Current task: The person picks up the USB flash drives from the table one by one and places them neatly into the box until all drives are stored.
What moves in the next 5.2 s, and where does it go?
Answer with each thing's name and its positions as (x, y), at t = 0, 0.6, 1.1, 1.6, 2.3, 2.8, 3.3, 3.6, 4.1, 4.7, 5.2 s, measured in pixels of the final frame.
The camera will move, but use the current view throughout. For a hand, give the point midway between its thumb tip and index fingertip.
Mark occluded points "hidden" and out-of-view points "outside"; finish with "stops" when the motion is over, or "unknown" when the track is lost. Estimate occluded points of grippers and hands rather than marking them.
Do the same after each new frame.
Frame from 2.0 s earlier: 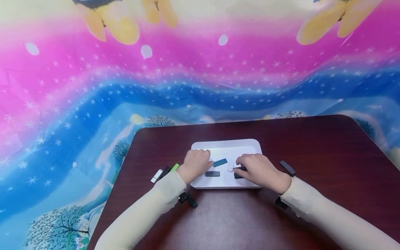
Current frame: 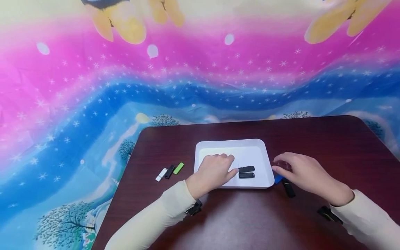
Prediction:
gray USB flash drive: (293, 167) (293, 167) (293, 167) (293, 167) (292, 167) (292, 164) (292, 160) (292, 158) (289, 157) (279, 158) (269, 160)
left hand: (235, 168) (246, 173) (254, 176) (263, 183) (262, 182) (262, 182) (261, 177) (260, 175) (254, 171) (244, 166) (237, 165)
right hand: (276, 167) (296, 169) (306, 172) (302, 174) (301, 174) (301, 171) (303, 167) (301, 166) (299, 165) (290, 164) (278, 165)

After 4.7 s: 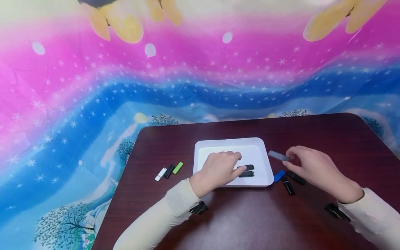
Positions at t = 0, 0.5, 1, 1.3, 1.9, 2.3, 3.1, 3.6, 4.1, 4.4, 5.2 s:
gray USB flash drive: (279, 156) (268, 158) (258, 156) (253, 152) (244, 152) (245, 155) stops
left hand: (244, 165) (236, 164) (231, 162) (229, 160) (224, 157) (225, 158) (226, 158) (226, 159) (221, 161) (216, 162) (195, 162)
right hand: (289, 162) (278, 164) (268, 162) (263, 157) (253, 156) (253, 158) (251, 157) (250, 157) (250, 161) (247, 164) (235, 169)

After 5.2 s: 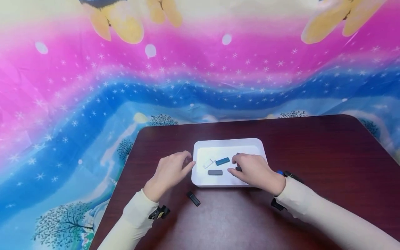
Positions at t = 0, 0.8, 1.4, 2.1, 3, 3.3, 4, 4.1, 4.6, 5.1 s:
lime green USB flash drive: (177, 167) (177, 167) (177, 167) (180, 167) (179, 161) (180, 160) (190, 154) (193, 154) (207, 156) (223, 164)
left hand: (194, 162) (178, 169) (179, 170) (179, 171) (179, 164) (180, 162) (191, 157) (193, 157) (208, 157) (222, 165)
right hand: (234, 169) (225, 174) (212, 176) (209, 177) (212, 173) (214, 172) (223, 170) (225, 170) (233, 167) (239, 167)

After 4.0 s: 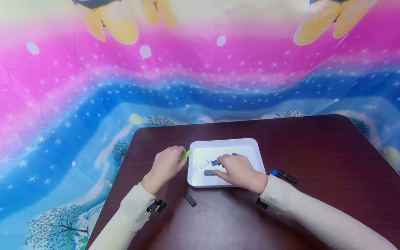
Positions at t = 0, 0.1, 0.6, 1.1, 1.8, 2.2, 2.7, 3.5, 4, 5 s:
lime green USB flash drive: (186, 155) (189, 154) (203, 156) (218, 164) (223, 174) (223, 178) (219, 180) stops
left hand: (187, 158) (189, 157) (203, 158) (218, 165) (221, 172) (223, 173) (222, 172) (221, 167) (222, 165) (248, 173)
right hand: (219, 170) (220, 170) (229, 167) (234, 167) (237, 167) (237, 167) (238, 166) (241, 166) (249, 164) (288, 165)

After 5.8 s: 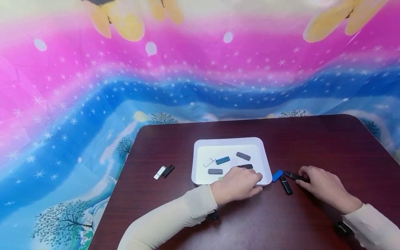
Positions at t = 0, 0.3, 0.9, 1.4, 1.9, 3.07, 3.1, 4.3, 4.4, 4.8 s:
black USB flash drive: (294, 176) (293, 176) (295, 169) (295, 165) (292, 163) (266, 159) (265, 159) (245, 161) stops
left hand: (261, 185) (260, 185) (262, 182) (263, 178) (257, 175) (231, 165) (230, 165) (224, 164) stops
right hand: (301, 181) (301, 180) (302, 175) (303, 171) (300, 169) (274, 164) (273, 164) (252, 163) stops

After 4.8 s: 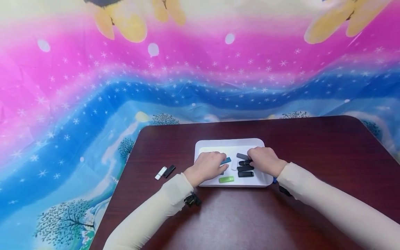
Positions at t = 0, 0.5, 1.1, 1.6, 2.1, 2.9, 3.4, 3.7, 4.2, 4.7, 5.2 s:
left hand: (227, 165) (226, 166) (225, 164) (219, 166) (210, 166) (188, 168) (174, 173) (167, 172) (162, 177) (161, 179) (160, 180)
right hand: (253, 163) (251, 161) (249, 160) (248, 163) (244, 167) (232, 173) (223, 177) (217, 179) (205, 182) (202, 184) (202, 185)

